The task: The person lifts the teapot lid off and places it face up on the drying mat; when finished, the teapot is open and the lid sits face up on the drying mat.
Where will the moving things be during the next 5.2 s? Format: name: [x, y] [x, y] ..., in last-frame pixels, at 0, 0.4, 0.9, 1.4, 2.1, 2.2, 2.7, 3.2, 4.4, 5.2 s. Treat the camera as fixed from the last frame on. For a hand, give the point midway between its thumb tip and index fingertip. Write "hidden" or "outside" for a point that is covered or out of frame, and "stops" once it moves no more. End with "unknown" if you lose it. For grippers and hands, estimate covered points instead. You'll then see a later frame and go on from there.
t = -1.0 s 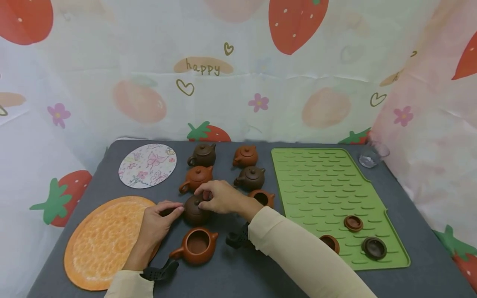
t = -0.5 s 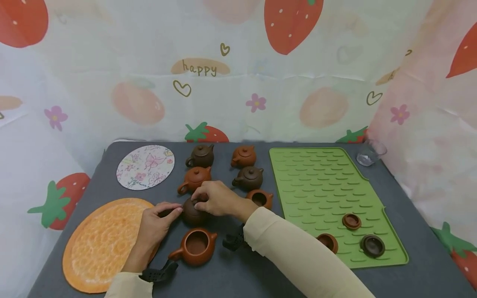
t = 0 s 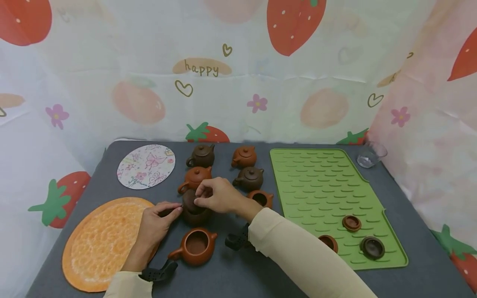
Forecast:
large dark brown teapot lid: [193, 202] [195, 198] [201, 191] [212, 186] [263, 181] [269, 182] [300, 184] [316, 195] [323, 220] [323, 223]
right hand: [197, 196] [198, 185] [201, 182] [210, 182] [256, 180] [262, 180] [291, 182] [305, 192] [309, 216] [311, 216]

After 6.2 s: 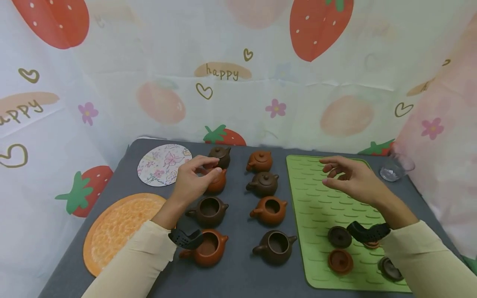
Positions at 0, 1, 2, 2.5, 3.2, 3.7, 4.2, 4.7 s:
small dark brown teapot lid: [265, 179] [265, 179] [263, 178] [264, 176] [271, 172] [284, 170] [311, 172] [338, 182]
left hand: [219, 164] [248, 167] [251, 182] stops
right hand: [312, 170] [269, 167] [261, 176] [263, 174] [265, 163] [277, 166] [302, 171] [325, 179]

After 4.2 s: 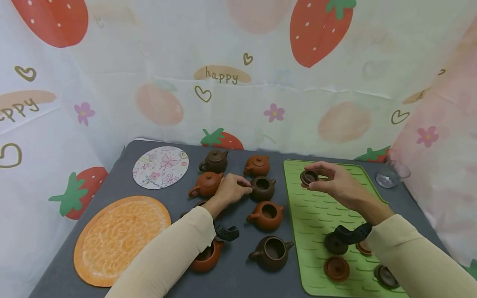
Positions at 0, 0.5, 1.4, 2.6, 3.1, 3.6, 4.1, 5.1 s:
small dark brown teapot lid: [309, 177] [336, 187] [358, 208] [361, 219] stops
left hand: [248, 185] [248, 186] [248, 185] [249, 185] [249, 180] [246, 166] [223, 158] [198, 184]
right hand: [299, 175] [323, 184] [343, 203] [347, 214] [350, 205] [348, 190] [335, 179] [297, 165]

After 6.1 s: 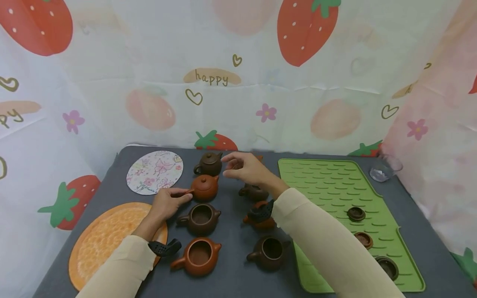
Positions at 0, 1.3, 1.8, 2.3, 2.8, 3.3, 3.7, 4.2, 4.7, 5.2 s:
red clay teapot lid: [204, 182] [202, 182] [201, 182] [201, 177] [207, 168] [219, 165] [234, 166] [255, 174] [282, 175] [301, 181]
right hand: [221, 166] [200, 177] [200, 178] [203, 174] [211, 165] [221, 159] [232, 163] [252, 171] [276, 174] [293, 180]

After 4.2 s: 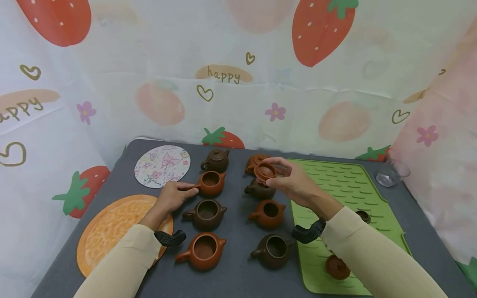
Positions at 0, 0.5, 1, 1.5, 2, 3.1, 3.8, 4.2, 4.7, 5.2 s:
red clay teapot lid: [265, 172] [292, 175] [309, 182] [322, 194] [327, 203] [328, 210] stops
left hand: [198, 185] [198, 185] [198, 185] [198, 185] [198, 185] [198, 186] [215, 159] [237, 154] [245, 157] [249, 165]
right hand: [260, 170] [284, 174] [300, 180] [311, 191] [315, 200] [316, 205] [310, 177] [295, 165] [278, 155] [263, 157]

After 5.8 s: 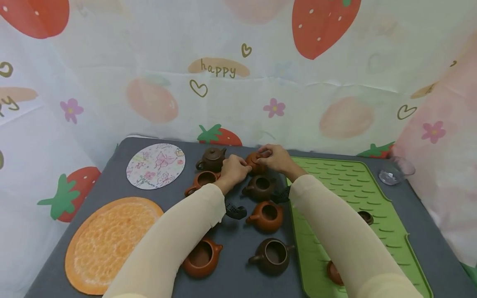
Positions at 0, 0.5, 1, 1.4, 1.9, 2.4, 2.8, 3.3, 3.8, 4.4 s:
small red clay teapot lid: [258, 156] [257, 156] [257, 155] [258, 151] [268, 147] [286, 150] [299, 156] [324, 167] [344, 175] [357, 188]
right hand: [253, 156] [252, 156] [256, 153] [258, 149] [264, 142] [280, 148] [293, 156] [315, 167] [333, 172] [344, 184]

